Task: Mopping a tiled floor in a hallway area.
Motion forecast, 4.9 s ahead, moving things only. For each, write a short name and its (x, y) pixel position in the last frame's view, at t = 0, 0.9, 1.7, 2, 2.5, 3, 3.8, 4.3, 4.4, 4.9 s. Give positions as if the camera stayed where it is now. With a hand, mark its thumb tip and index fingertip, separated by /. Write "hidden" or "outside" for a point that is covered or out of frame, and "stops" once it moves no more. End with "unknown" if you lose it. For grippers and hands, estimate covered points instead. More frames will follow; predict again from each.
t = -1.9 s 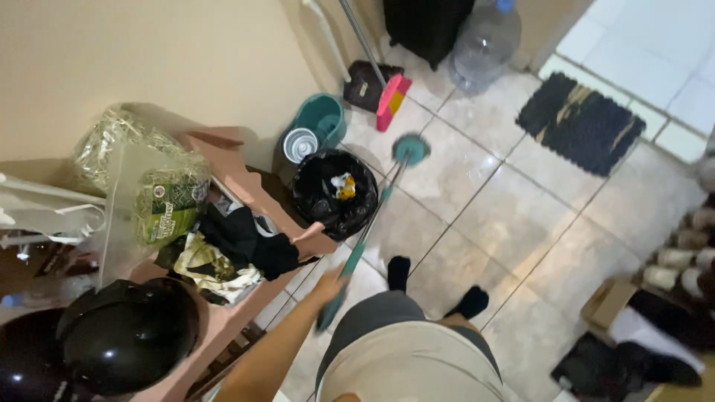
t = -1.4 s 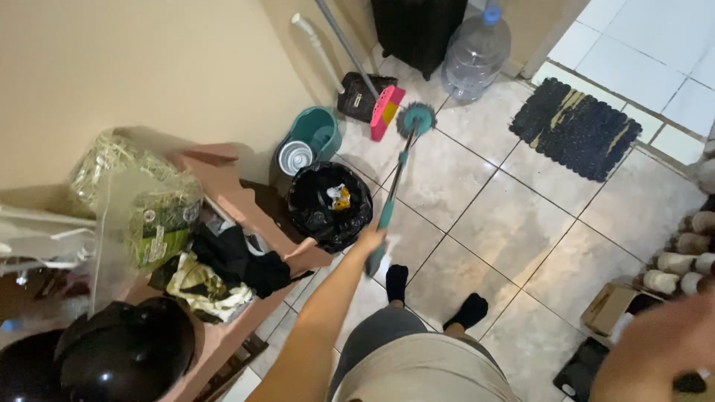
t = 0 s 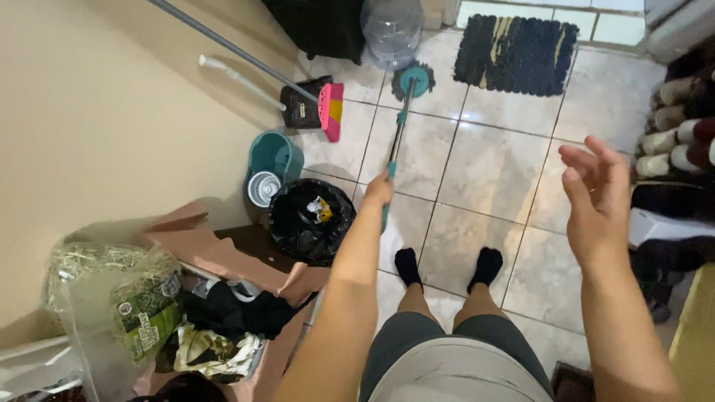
teal spin mop with metal pole: (400, 122) (410, 176) (404, 258) (455, 189) (454, 261) (486, 228) (495, 304) (574, 219) (581, 219) (550, 352)
left hand: (389, 184)/(385, 171) (384, 250)/(381, 233) (351, 340)/(352, 318) (417, 253)/(416, 236) (403, 335)/(403, 315) (444, 285)/(440, 268) (429, 376)/(433, 353) (524, 275)/(517, 258) (534, 279)/(535, 263) (516, 337)/(520, 323)
right hand: (567, 175)/(587, 143) (613, 197)/(640, 170) (682, 298)/outside outside outside outside outside/(484, 396) (529, 298)/(541, 285) (548, 304)/(558, 291) outside

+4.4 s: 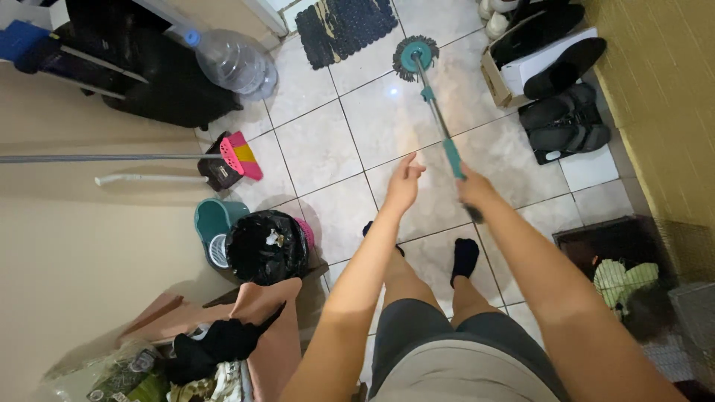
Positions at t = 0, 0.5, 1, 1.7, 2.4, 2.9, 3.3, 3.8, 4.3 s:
teal spin mop with metal pole: (429, 97) (502, 222) (474, 94) (534, 275) (534, 205) (544, 267) (485, 158) (506, 306) (446, 223)
left hand: (415, 168)/(413, 155) (396, 218)/(399, 206) (402, 230)/(404, 217) (429, 231)/(431, 217) (440, 245)/(443, 229) (429, 253)/(431, 238) (422, 268)/(423, 251) (370, 325)/(372, 307) (332, 382)/(333, 363)
right hand: (457, 182)/(461, 167) (566, 366)/(572, 341) (499, 188)/(506, 168) (584, 376)/(590, 350) (576, 344)/(586, 320) outside (524, 260)/(530, 232) outside (495, 321)/(501, 291)

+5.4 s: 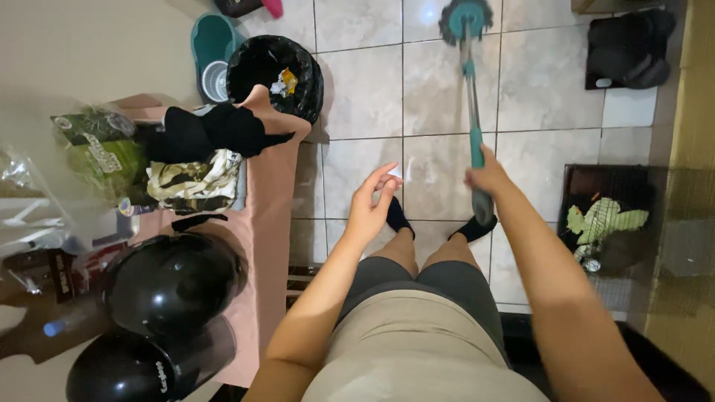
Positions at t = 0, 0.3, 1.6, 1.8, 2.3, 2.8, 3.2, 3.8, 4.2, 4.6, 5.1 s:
teal spin mop with metal pole: (469, 71) (470, 84) (430, 170) (427, 171) (384, 61) (397, 176) (332, 75) (363, 131) (343, 146) (395, 145) (603, 173)
left hand: (393, 183)/(394, 164) (382, 184)/(384, 165) (350, 188)/(351, 172) (352, 189)/(352, 173) (333, 200)/(332, 184) (323, 199)/(320, 184) (316, 202)/(315, 187) (312, 206)/(311, 193) (330, 200)/(327, 185) (382, 203)/(384, 190) (429, 195)/(435, 182)
right hand: (469, 177)/(484, 147) (486, 183)/(492, 166) (477, 273)/(480, 246) (474, 269)/(480, 246) (408, 145)/(414, 126) (457, 265)/(458, 238) (367, 145)/(372, 124) (438, 214)/(436, 187) (407, 217)/(404, 191) (456, 236)/(456, 207) (556, 251)/(573, 240)

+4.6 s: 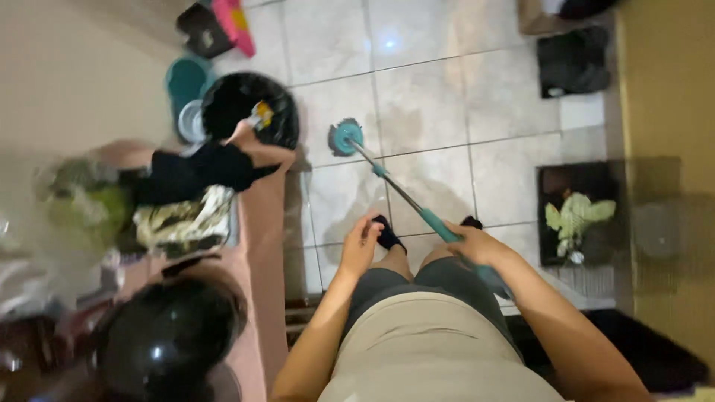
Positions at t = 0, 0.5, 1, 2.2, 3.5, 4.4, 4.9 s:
teal spin mop with metal pole: (380, 171) (569, 176) (533, 166) (591, 140) (521, 223) (550, 220) (562, 371)
left hand: (375, 227)/(376, 214) (420, 214)/(424, 201) (429, 220)/(432, 209) (437, 218)/(436, 203) (413, 238)/(416, 220) (511, 365)/(509, 339) (540, 394)/(537, 367)
right hand: (449, 250)/(445, 223) (541, 252)/(554, 241) (472, 208)/(486, 203) (517, 159)/(525, 160) (506, 327)/(520, 311) (541, 308)/(552, 283) outside

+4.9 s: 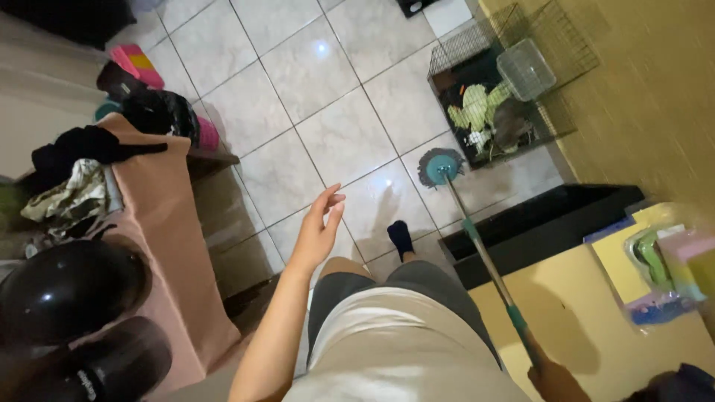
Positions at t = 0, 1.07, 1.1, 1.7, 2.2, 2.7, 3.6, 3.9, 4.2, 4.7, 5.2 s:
teal spin mop with metal pole: (469, 228) (429, 203) (431, 210) (342, 85) (385, 186) (320, 125) (345, 244) (282, 171) (286, 167) (336, 260) (257, 163)
left hand: (342, 203)/(339, 182) (315, 226)/(307, 206) (316, 226)/(308, 206) (303, 245)/(292, 225) (293, 247)/(284, 228) (281, 259)/(270, 240) (233, 308)/(227, 287) (230, 314)/(225, 291) (231, 320)/(223, 298) (241, 308)/(236, 286) (222, 320)/(214, 298)
right hand: (526, 353)/(522, 310) (506, 315)/(509, 283) (508, 323)/(509, 288) (386, 158)/(392, 133) (472, 284)/(464, 248) (380, 191)/(379, 168) (412, 348)/(410, 312) (324, 237)/(329, 212) (347, 241)/(348, 217) (393, 378)/(401, 344) (307, 232)/(312, 210)

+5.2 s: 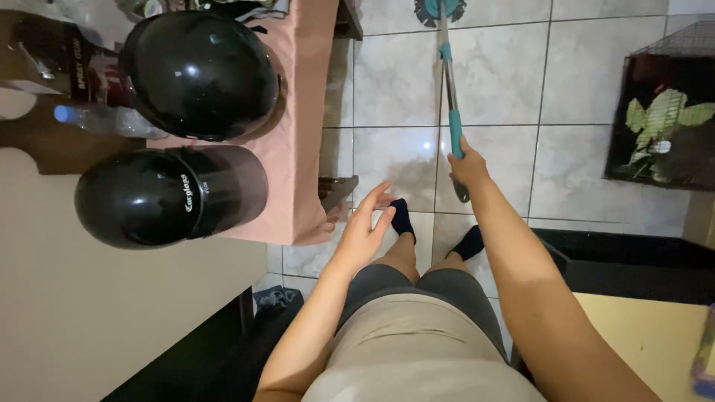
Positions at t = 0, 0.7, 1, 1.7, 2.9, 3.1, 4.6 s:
teal spin mop with metal pole: (446, 54) (425, 142) (400, 74) (371, 94) (344, 145) (337, 148) (362, 294)
left hand: (394, 211)/(388, 183) (386, 201)/(383, 175) (367, 198)/(361, 173) (349, 205)/(345, 183) (356, 221)/(351, 200) (354, 221)/(350, 200) (339, 396)/(331, 378)
right hand: (453, 160)/(466, 140) (467, 254)/(474, 224) (436, 180)/(447, 150) (471, 163)/(450, 132) (465, 150)/(426, 143) (420, 162)/(388, 148) (604, 377)/(584, 357)

